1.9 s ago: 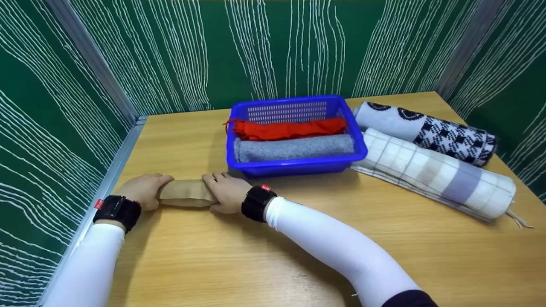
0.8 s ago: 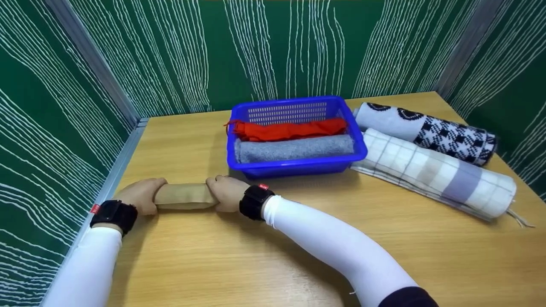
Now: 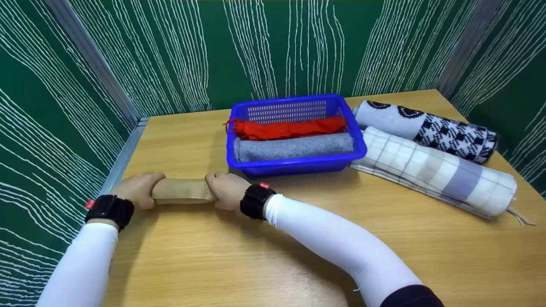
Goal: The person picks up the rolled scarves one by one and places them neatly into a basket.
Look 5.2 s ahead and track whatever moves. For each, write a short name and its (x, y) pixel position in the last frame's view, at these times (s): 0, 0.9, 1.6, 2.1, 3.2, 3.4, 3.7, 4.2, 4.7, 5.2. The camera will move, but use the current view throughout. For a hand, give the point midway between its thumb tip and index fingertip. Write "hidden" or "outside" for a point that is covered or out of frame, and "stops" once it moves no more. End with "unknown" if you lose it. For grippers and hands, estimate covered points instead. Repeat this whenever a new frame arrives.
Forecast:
rolled tan scarf: (183, 190) (177, 182) (177, 171) (183, 162) (207, 145) (211, 142) (218, 139) (230, 135) (239, 133) (252, 128)
left hand: (169, 193) (164, 183) (172, 177) (176, 168) (197, 154) (201, 152) (205, 149) (215, 147) (222, 142) (235, 133)
right hand: (226, 192) (221, 186) (223, 175) (227, 165) (249, 146) (252, 145) (258, 142) (268, 139) (282, 134) (297, 129)

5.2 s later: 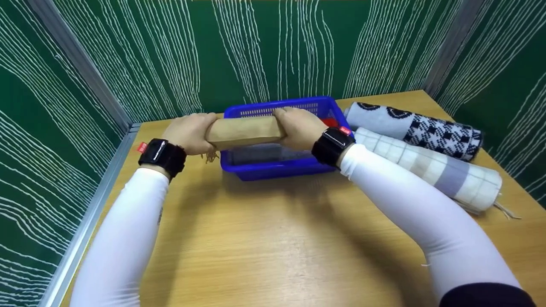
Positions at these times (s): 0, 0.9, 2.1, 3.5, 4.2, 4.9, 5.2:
rolled tan scarf: (245, 131) (263, 127) (287, 125) (288, 105) (285, 91) (286, 101) (286, 110)
left hand: (228, 136) (242, 134) (266, 132) (266, 109) (262, 94) (266, 103) (268, 112)
right hand: (289, 132) (307, 128) (331, 122) (330, 102) (328, 87) (327, 97) (325, 103)

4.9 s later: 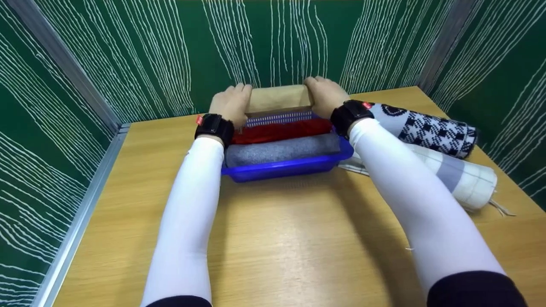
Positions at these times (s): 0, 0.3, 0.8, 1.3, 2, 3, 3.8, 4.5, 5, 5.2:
rolled tan scarf: (279, 100) (279, 108) (278, 115) (278, 123) (278, 121) stops
left hand: (259, 102) (261, 111) (263, 119) (263, 126) (262, 119) (263, 122) (261, 111) (267, 111) (276, 116) (281, 118)
right hand: (321, 95) (319, 101) (319, 107) (320, 119) (319, 117) (314, 121) (314, 109) (323, 105) (331, 108) (336, 109)

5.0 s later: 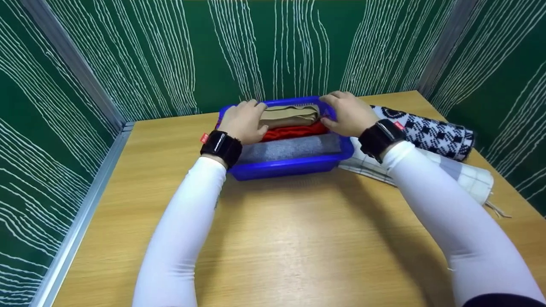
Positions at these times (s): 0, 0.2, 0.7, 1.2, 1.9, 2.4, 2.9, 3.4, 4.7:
left hand: (278, 116) (283, 118) (290, 123) (296, 128) (304, 138) (305, 143) (312, 148) (319, 152) (342, 155)
right hand: (332, 109) (336, 110) (341, 114) (345, 119) (354, 124) (356, 128) (361, 131) (363, 132) (384, 138)

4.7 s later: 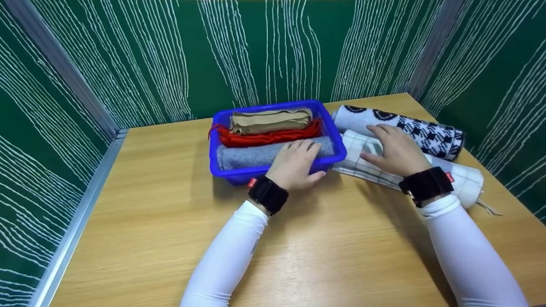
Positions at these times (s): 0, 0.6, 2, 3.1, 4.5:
left hand: (335, 157) (344, 158) (353, 165) (368, 171) (383, 182)
right hand: (375, 140) (388, 148) (415, 165) (415, 169) (419, 167)

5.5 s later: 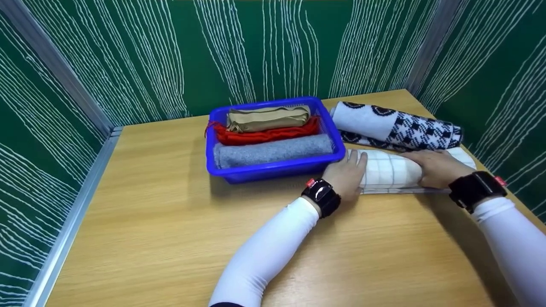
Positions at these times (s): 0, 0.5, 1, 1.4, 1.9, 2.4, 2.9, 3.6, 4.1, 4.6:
rolled white plaid scarf: (403, 171) (401, 177) (400, 176) (400, 176) (400, 174) (400, 172) (401, 166) (401, 155) (398, 145) (386, 136)
left hand: (374, 170) (373, 181) (372, 180) (371, 178) (369, 179) (371, 178) (374, 174) (372, 162) (367, 155) (355, 145)
right hand: (417, 168) (417, 171) (416, 172) (422, 172) (419, 169) (423, 165) (424, 156) (423, 144) (422, 135) (415, 126)

